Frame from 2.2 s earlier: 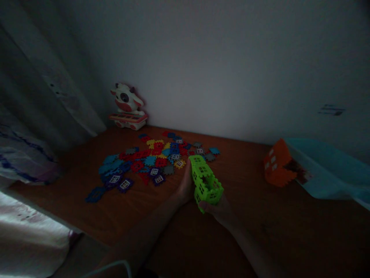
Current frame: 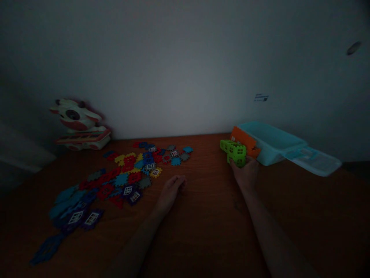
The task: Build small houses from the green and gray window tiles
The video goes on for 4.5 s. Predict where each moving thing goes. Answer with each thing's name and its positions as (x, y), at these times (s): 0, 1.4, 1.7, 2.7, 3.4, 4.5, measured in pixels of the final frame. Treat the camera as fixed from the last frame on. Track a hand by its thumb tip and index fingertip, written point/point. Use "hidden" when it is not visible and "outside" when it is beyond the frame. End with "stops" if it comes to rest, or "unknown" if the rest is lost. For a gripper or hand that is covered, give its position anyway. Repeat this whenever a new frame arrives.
plain gray tile: (145, 183) (145, 183) (145, 183) (177, 179) (178, 179) (185, 179)
yellow window tile: (156, 172) (156, 172) (156, 172) (156, 172) (155, 171) (166, 170)
left hand: (184, 176)/(185, 183) (180, 181)/(180, 176) (172, 182)/(172, 177) (176, 182)/(168, 174) (165, 181)/(158, 176) (164, 174)/(161, 168)
right hand: (232, 159)/(242, 156) (191, 181)/(193, 180) (190, 177)/(194, 178) (191, 179)/(192, 179) (190, 180)/(193, 182) (187, 185)/(187, 179)

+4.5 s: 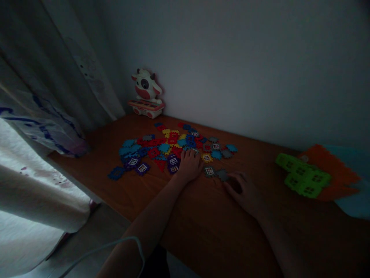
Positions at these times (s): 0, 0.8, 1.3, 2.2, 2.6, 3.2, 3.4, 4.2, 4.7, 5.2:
plain gray tile: (222, 175) (227, 186) hidden hidden hidden hidden hidden hidden hidden (242, 175)
gray window tile: (209, 171) (217, 185) (220, 180) (220, 180) (220, 180) (223, 180) (224, 180) (225, 180) stops
light blue tile: (216, 154) (216, 154) (216, 154) hidden hidden hidden hidden hidden (196, 162) (197, 164)
yellow window tile: (206, 158) (206, 158) hidden hidden (191, 154) (185, 155) stops
left hand: (203, 161)/(201, 154) (218, 173)/(222, 171) (209, 164)/(206, 161) (204, 160)/(202, 154) (207, 161)/(211, 157) (218, 173)/(216, 161) (220, 174)/(216, 160) (213, 163)/(209, 157) (213, 178)/(214, 171) (191, 213)/(195, 203)
right hand: (226, 182)/(226, 177) (223, 187)/(222, 176) (230, 183)/(223, 179) (231, 179)/(227, 177) (231, 179)/(227, 177) (231, 179)/(228, 175) (230, 179)/(227, 176) (230, 179)/(227, 177) (231, 178)/(230, 176) (230, 189)/(230, 185)

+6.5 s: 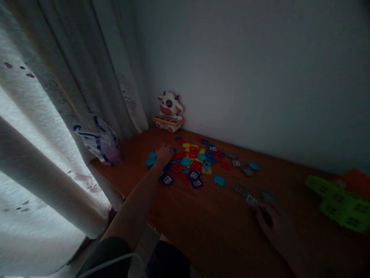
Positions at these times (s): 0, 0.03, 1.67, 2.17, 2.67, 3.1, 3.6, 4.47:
gray window tile: (213, 149) (213, 149) (213, 149) (231, 170) (264, 208) stops
gray window tile: (236, 163) (236, 163) (236, 163) (236, 163) (236, 163) (237, 163) (237, 163) (246, 167)
left hand: (172, 151)/(171, 148) (172, 151)/(172, 147) (215, 160)/(219, 169) (209, 157)/(215, 167) (220, 162)/(222, 173) (222, 164)/(223, 175) (224, 165)/(223, 176) (225, 167)/(224, 177)
right hand: (256, 208)/(255, 205) (256, 208)/(255, 205) (219, 157)/(217, 153) unknown

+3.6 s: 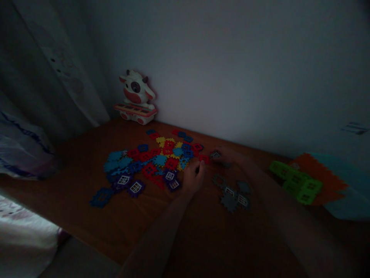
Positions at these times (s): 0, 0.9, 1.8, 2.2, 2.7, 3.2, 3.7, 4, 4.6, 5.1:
gray window tile: (242, 200) (242, 200) hidden hidden hidden (224, 202) (232, 212) (224, 208) (219, 202) (219, 203)
gray window tile: (216, 155) (225, 159) (248, 184) (269, 206) (280, 212) (295, 220) (317, 231) stops
plain gray tile: (229, 202) (229, 202) (229, 202) (229, 202) (231, 211) hidden hidden hidden hidden hidden
left hand: (204, 161)/(203, 173) (205, 162)/(204, 174) (229, 205)/(224, 197) (225, 203)/(220, 197) (233, 221)/(235, 205) (219, 202)/(232, 197) (224, 214)/(228, 203) (222, 215)/(230, 207) (222, 208)/(224, 199) (223, 212)/(227, 202)
right hand: (212, 159)/(211, 155) (219, 161)/(220, 159) (232, 196)/(232, 184) (228, 201)/(231, 185) (248, 185)/(244, 189) (232, 193)/(231, 189) (239, 196)/(237, 194) (231, 203)/(231, 196) (231, 214)/(228, 199) (235, 215)/(230, 201)

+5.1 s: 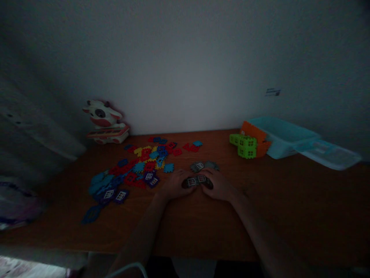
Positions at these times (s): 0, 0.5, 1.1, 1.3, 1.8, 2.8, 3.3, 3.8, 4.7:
gray window tile: (191, 181) (190, 183) (188, 176) (191, 170) (195, 172) (195, 173) (194, 173) (195, 171) (196, 169)
left hand: (194, 187)/(196, 178) (193, 188)/(193, 180) (190, 178)/(192, 175) (190, 174)/(190, 171) (196, 171)/(194, 174) (198, 173)/(194, 173) (195, 170)/(195, 171) (197, 172)/(196, 167) (193, 169)/(194, 171)
right hand: (204, 186)/(198, 177) (205, 185)/(202, 176) (205, 173)/(203, 173) (208, 170)/(206, 171) (208, 168)/(207, 171) (199, 179)/(201, 179) (197, 184)/(199, 170) (200, 178)/(201, 171) (203, 171)/(208, 176)

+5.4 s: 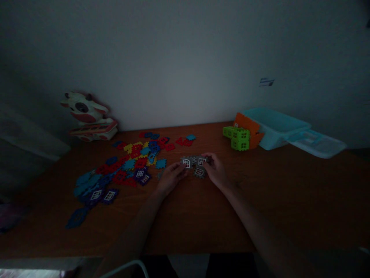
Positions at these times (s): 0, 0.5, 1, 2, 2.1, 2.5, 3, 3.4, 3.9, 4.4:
left hand: (186, 165)/(185, 166) (185, 164)/(185, 165) (182, 162)/(184, 164) (181, 159)/(183, 166) (181, 161)/(183, 165) (184, 164)/(186, 164) (183, 163)/(184, 164) (185, 164)/(186, 161) (190, 175)/(186, 159) (187, 169)/(188, 165)
right hand: (203, 161)/(203, 157) (201, 157)/(202, 155) (200, 158)/(200, 157) (199, 159)/(200, 158) (197, 161)/(198, 157) (196, 161)/(197, 160) (196, 160)/(198, 162) stops

